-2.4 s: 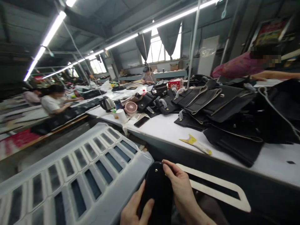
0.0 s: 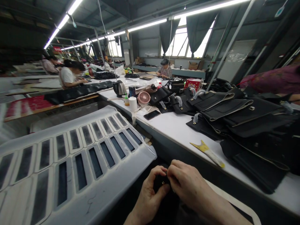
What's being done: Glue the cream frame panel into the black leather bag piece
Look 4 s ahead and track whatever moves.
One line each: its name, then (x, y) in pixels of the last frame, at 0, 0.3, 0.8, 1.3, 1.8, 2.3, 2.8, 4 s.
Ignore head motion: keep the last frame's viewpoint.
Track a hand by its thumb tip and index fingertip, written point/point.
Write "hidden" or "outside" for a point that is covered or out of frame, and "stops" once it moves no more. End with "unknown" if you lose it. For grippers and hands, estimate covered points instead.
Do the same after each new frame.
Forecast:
cream slotted frame panel: (234, 205) (234, 205) (234, 205) (234, 205) (234, 205) (234, 205) (234, 205) (214, 195)
black leather piece with metal studs: (164, 186) (164, 187) (169, 189) (166, 190) (170, 190) (169, 191) (168, 193) (169, 185)
left hand: (167, 187)/(166, 178) (169, 188)/(167, 181) (165, 186)/(162, 184) (167, 190)/(165, 187) (166, 187)/(166, 172) (169, 183)/(170, 176) (169, 184)/(170, 178) (166, 173)/(163, 170)
right hand: (173, 174)/(170, 181) (173, 177)/(172, 182) (176, 174)/(176, 178) (173, 180)/(173, 185) (184, 180)/(186, 188) (177, 185)/(176, 184) (176, 183)/(176, 189) (202, 175)/(207, 182)

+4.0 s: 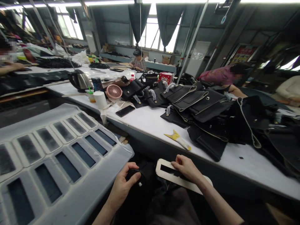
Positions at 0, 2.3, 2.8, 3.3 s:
cream slotted frame panel: (183, 177) (201, 183) hidden hidden
right hand: (174, 162)/(178, 167) (175, 174)/(171, 175) (241, 149)/(237, 145) (208, 140)/(209, 134)

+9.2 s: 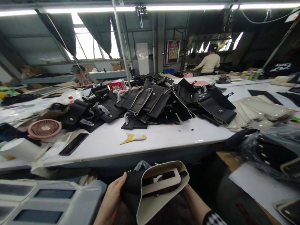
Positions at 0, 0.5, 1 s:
cream slotted frame panel: (160, 182) (153, 182) (155, 179)
left hand: (130, 172)/(134, 174) (124, 170)/(124, 179) unknown

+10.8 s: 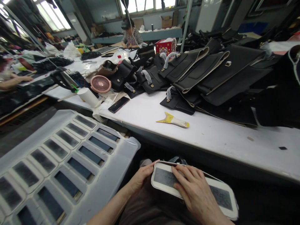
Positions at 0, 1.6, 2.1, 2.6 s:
black leather bag body: (185, 187) (194, 199) (196, 200) (197, 201)
left hand: (155, 167)/(162, 162) outside/(252, 222) outside/(251, 222) (237, 206)/(246, 207)
right hand: (177, 181)/(171, 168) (222, 179)/(210, 182) (239, 185)/(220, 190) (251, 199)/(224, 196)

